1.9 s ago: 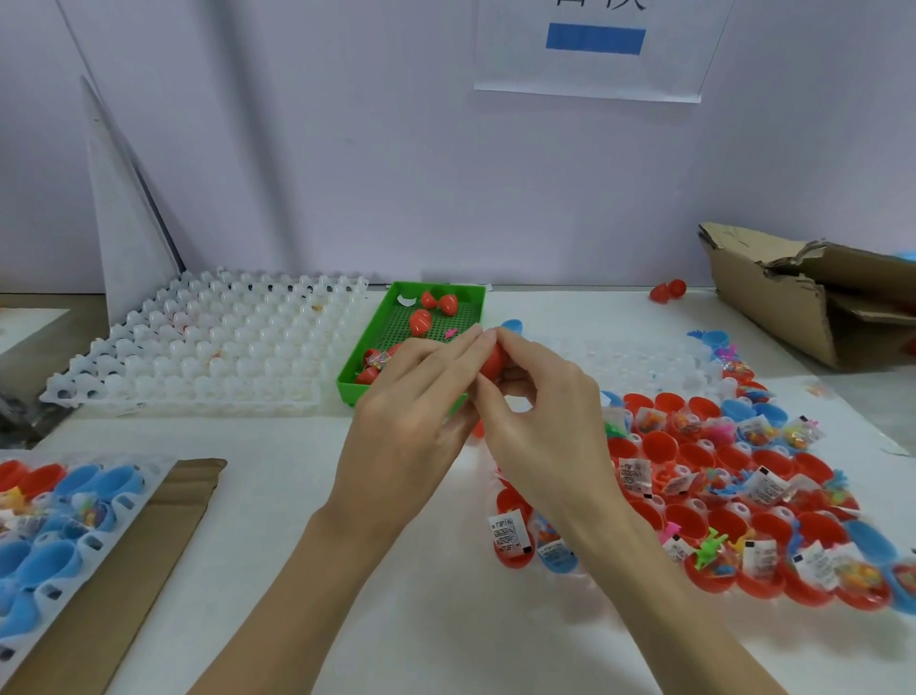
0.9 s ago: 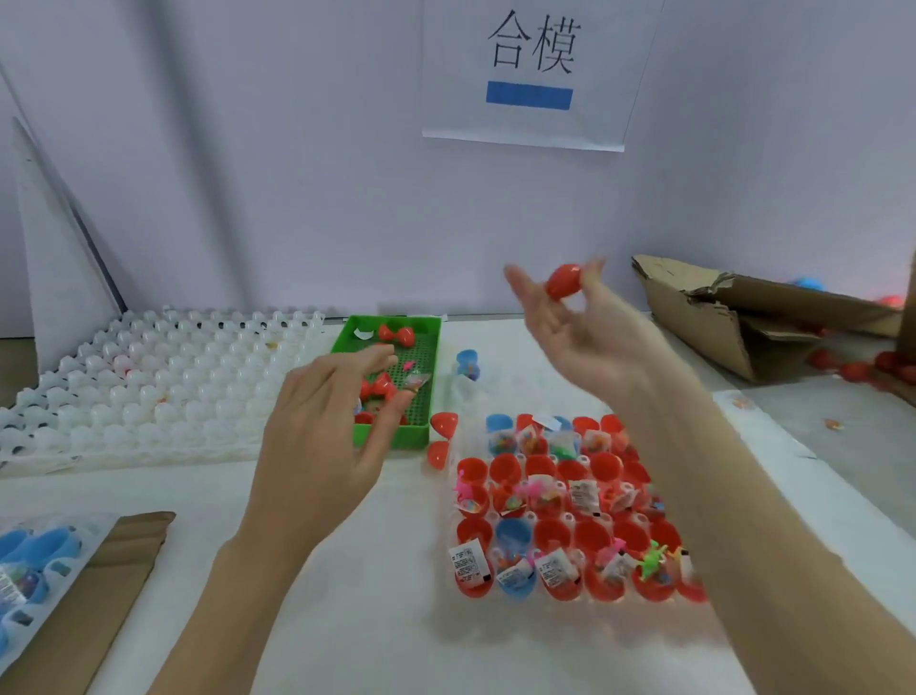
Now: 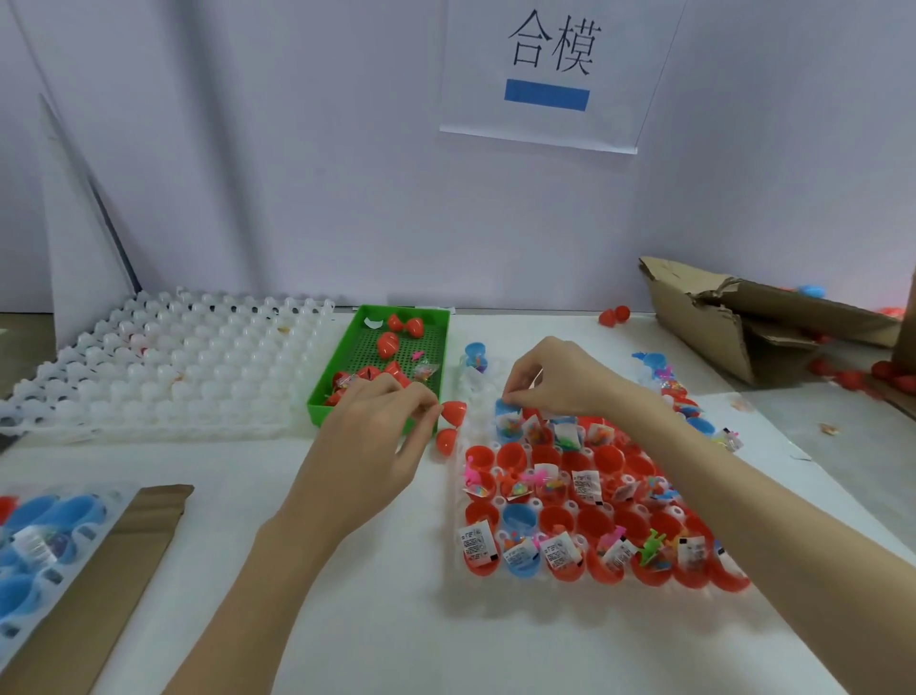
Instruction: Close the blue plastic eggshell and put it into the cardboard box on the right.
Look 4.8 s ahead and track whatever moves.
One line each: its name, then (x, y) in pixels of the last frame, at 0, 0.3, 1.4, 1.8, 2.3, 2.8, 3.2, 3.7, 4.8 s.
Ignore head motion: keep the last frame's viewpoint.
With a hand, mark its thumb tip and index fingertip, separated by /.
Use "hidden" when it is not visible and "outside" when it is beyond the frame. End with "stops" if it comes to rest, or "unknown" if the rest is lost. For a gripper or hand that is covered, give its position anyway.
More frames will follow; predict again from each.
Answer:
blue plastic eggshell: (508, 418) (485, 386) (469, 393) (456, 397) (470, 387) (457, 386) (463, 379) (465, 383) (468, 386)
left hand: (432, 412)/(432, 412) (489, 433)/(461, 378) (440, 397)/(452, 379) (443, 401)/(437, 385) (450, 393)/(450, 375) (439, 389)/(435, 366) (447, 393)/(445, 358) (453, 394)/(454, 362) (467, 401)/(461, 369)
right hand: (504, 396)/(507, 399) (493, 361)/(500, 371) (465, 382)/(460, 368) (449, 389)/(445, 370) (469, 373)/(462, 357) (452, 384)/(452, 360) (460, 371)/(463, 351) (468, 370)/(465, 351) (467, 405)/(465, 354)

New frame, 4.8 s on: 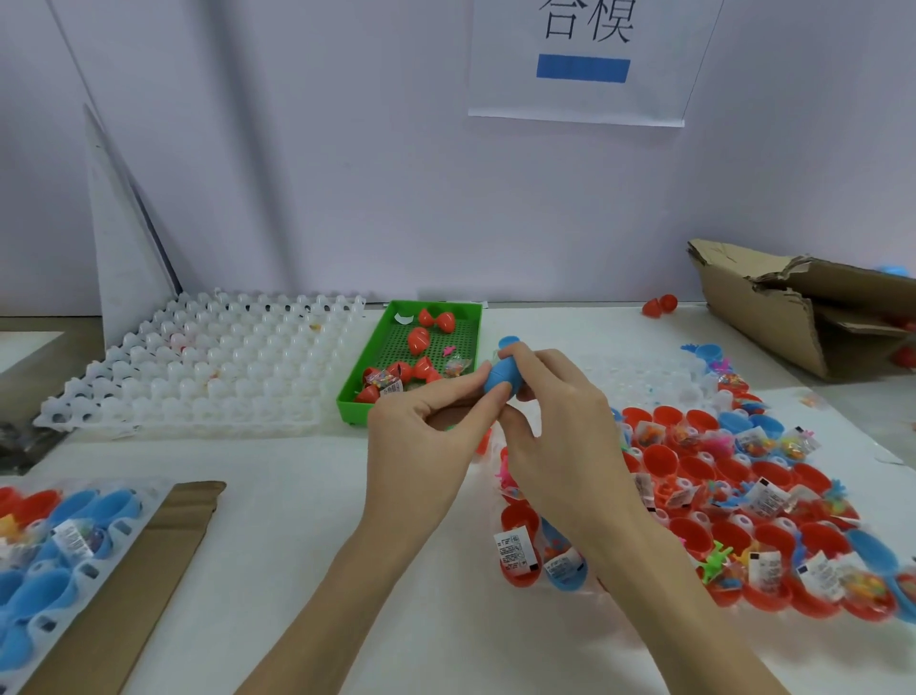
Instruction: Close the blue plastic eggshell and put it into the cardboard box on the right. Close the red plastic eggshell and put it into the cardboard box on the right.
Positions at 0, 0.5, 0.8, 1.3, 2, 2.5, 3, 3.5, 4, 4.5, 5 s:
blue plastic eggshell: (502, 377) (502, 377) (501, 373) (492, 379) (482, 371) (479, 372) (713, 229) hidden hidden hidden hidden
red plastic eggshell: hidden hidden hidden hidden hidden hidden (577, 422) (577, 422) (566, 397) (496, 388) (503, 388)
left hand: (502, 396)/(495, 361) (498, 392)/(493, 357) (500, 378)/(494, 354) (501, 392)/(491, 374) (463, 369)/(486, 366) (456, 357)/(500, 369) (412, 352)/(460, 386) (424, 362)/(462, 402) (474, 387)/(482, 399) (503, 415)/(492, 383) (507, 410)/(503, 369)
right hand: (501, 400)/(499, 346) (495, 394)/(500, 349) (496, 385)/(493, 359) (485, 394)/(491, 351) (471, 394)/(492, 318) (472, 393)/(481, 357) (716, 227)/(686, 233) (578, 383)/(570, 384) (574, 369)/(572, 375) (524, 349)/(519, 357) (543, 364)/(521, 371)

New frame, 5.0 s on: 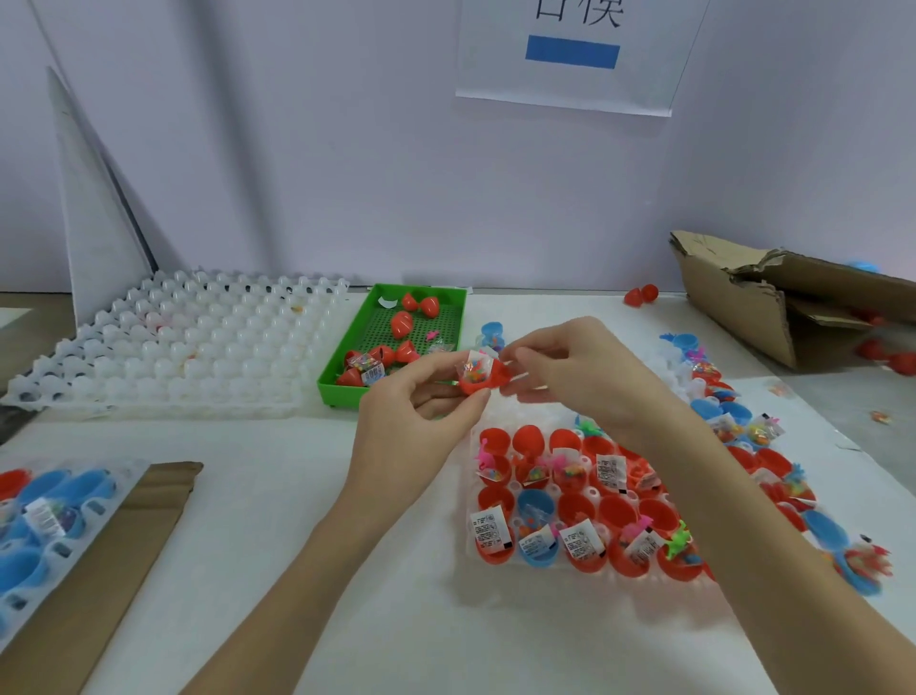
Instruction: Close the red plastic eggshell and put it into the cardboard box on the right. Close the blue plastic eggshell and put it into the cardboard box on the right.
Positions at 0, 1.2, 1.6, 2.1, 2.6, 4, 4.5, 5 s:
red plastic eggshell: (482, 373) (479, 366) (462, 366) (471, 348) (479, 354) (567, 304) hidden hidden
left hand: (487, 394)/(483, 353) (463, 376)/(483, 351) (454, 362)/(441, 336) (466, 367)/(460, 329) (470, 379)/(462, 340) (466, 367)/(433, 312) (460, 377)/(453, 368) (464, 385)/(457, 387)
right hand: (524, 350)/(502, 356) (488, 354)/(479, 337) (469, 359)/(462, 336) (490, 343)/(478, 318) (456, 370)/(457, 350) (565, 284)/(534, 300) (630, 327)/(613, 326) (572, 392)/(580, 388)

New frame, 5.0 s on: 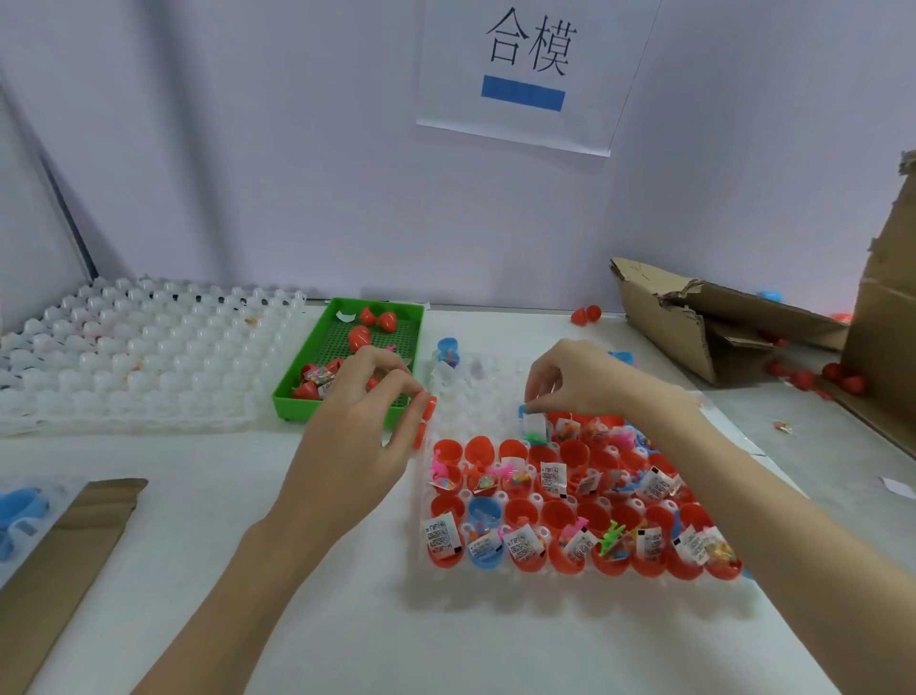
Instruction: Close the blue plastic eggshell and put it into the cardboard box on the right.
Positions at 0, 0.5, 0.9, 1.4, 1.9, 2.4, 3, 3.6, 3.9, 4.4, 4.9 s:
blue plastic eggshell: (534, 423) (512, 396) (452, 409) (433, 398) (433, 380) (418, 376) (426, 377) (417, 379) (426, 365) (419, 377) (424, 368)
left hand: (420, 398)/(412, 400) (459, 420)/(452, 380) (451, 415)/(453, 402) (425, 394)/(429, 381) (419, 387)/(423, 374) (407, 375)/(409, 369) (407, 381)/(414, 364) (400, 373)/(398, 364) (417, 377)/(416, 342) (417, 395)/(411, 377) (416, 384)/(413, 353)
right hand: (521, 405)/(529, 401) (505, 368)/(511, 372) (458, 378)/(462, 392) (450, 387)/(433, 377) (476, 380)/(460, 318) (433, 370)/(422, 345) (440, 372)/(430, 351) (432, 381)/(420, 354) (443, 365)/(437, 340) (439, 370)/(426, 350) (444, 367)/(434, 343)

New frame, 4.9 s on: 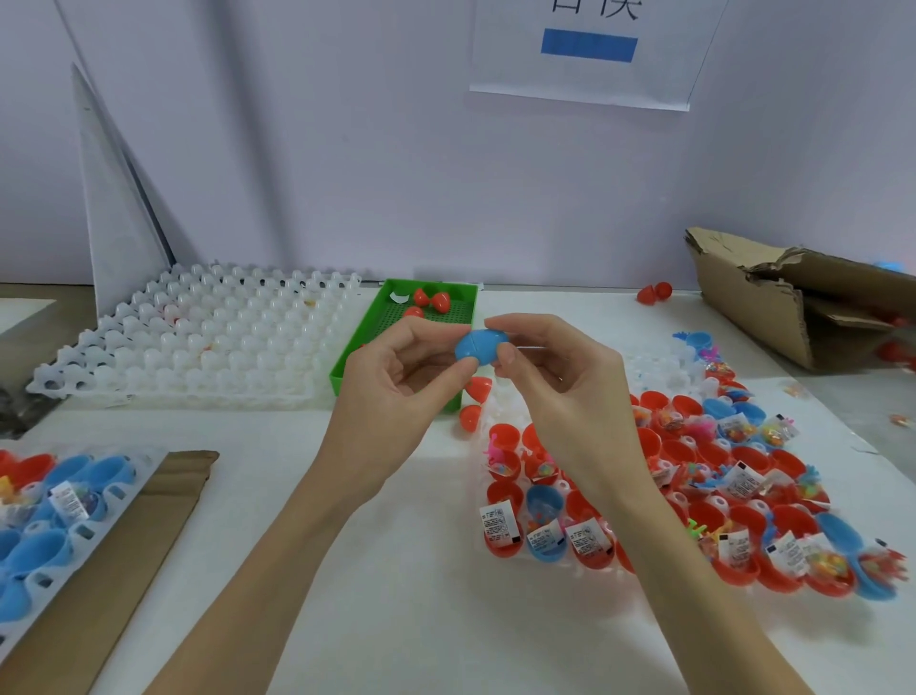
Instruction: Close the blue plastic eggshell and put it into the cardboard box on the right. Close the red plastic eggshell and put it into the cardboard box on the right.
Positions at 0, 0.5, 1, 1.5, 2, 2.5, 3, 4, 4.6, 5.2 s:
blue plastic eggshell: (481, 347) (476, 341) (494, 350) (494, 351) (495, 352) (476, 353) (556, 315) hidden hidden hidden
blue eggshell with pink toy: (701, 342) (701, 342) (701, 342) (701, 342) (701, 342) (701, 342) (701, 342) (699, 343) (654, 345) (654, 345)
left hand: (472, 364)/(468, 331) (466, 358)/(465, 327) (483, 363)/(478, 346) (490, 363)/(485, 346) (504, 370)/(483, 352) (484, 369)/(478, 335) (402, 319)/(436, 346) (405, 330)/(440, 372) (416, 333)/(449, 378) (427, 338)/(458, 384)
right hand: (501, 347)/(490, 321) (497, 355)/(487, 311) (477, 368)/(495, 324) (490, 373)/(494, 330) (492, 379)/(487, 333) (471, 376)/(487, 303) (560, 293)/(535, 321) (706, 331)/(707, 327) (712, 328)/(709, 323) (730, 380)/(748, 383)

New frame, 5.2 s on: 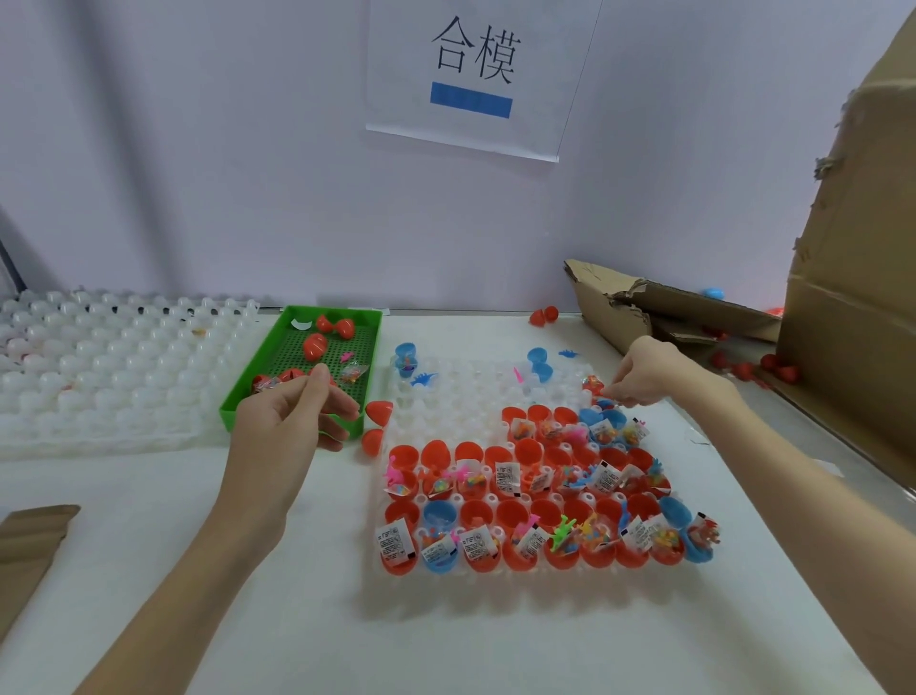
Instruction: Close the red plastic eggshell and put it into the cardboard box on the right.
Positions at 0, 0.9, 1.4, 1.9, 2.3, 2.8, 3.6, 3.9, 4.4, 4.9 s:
red plastic eggshell: (598, 393) (475, 393) (387, 394) (386, 396) (389, 399) (384, 384) (378, 378) (376, 379) (371, 371) (371, 370)
left hand: (322, 366)/(354, 410) (390, 408)/(394, 394) (395, 415)/(388, 396) (374, 396)/(379, 393) (383, 398)/(392, 393) (372, 385)/(369, 398) (352, 381)/(369, 374) (355, 384)/(361, 362) (371, 385)/(354, 366) (355, 383)/(363, 366)
right hand: (601, 390)/(615, 392) (484, 389)/(488, 388) (403, 399)/(397, 402) (386, 378)/(403, 370) (393, 377)/(386, 379) (389, 380)/(394, 352) (384, 381)/(380, 351) (373, 390)/(379, 358) (378, 378)/(379, 351) (372, 378)/(380, 350)

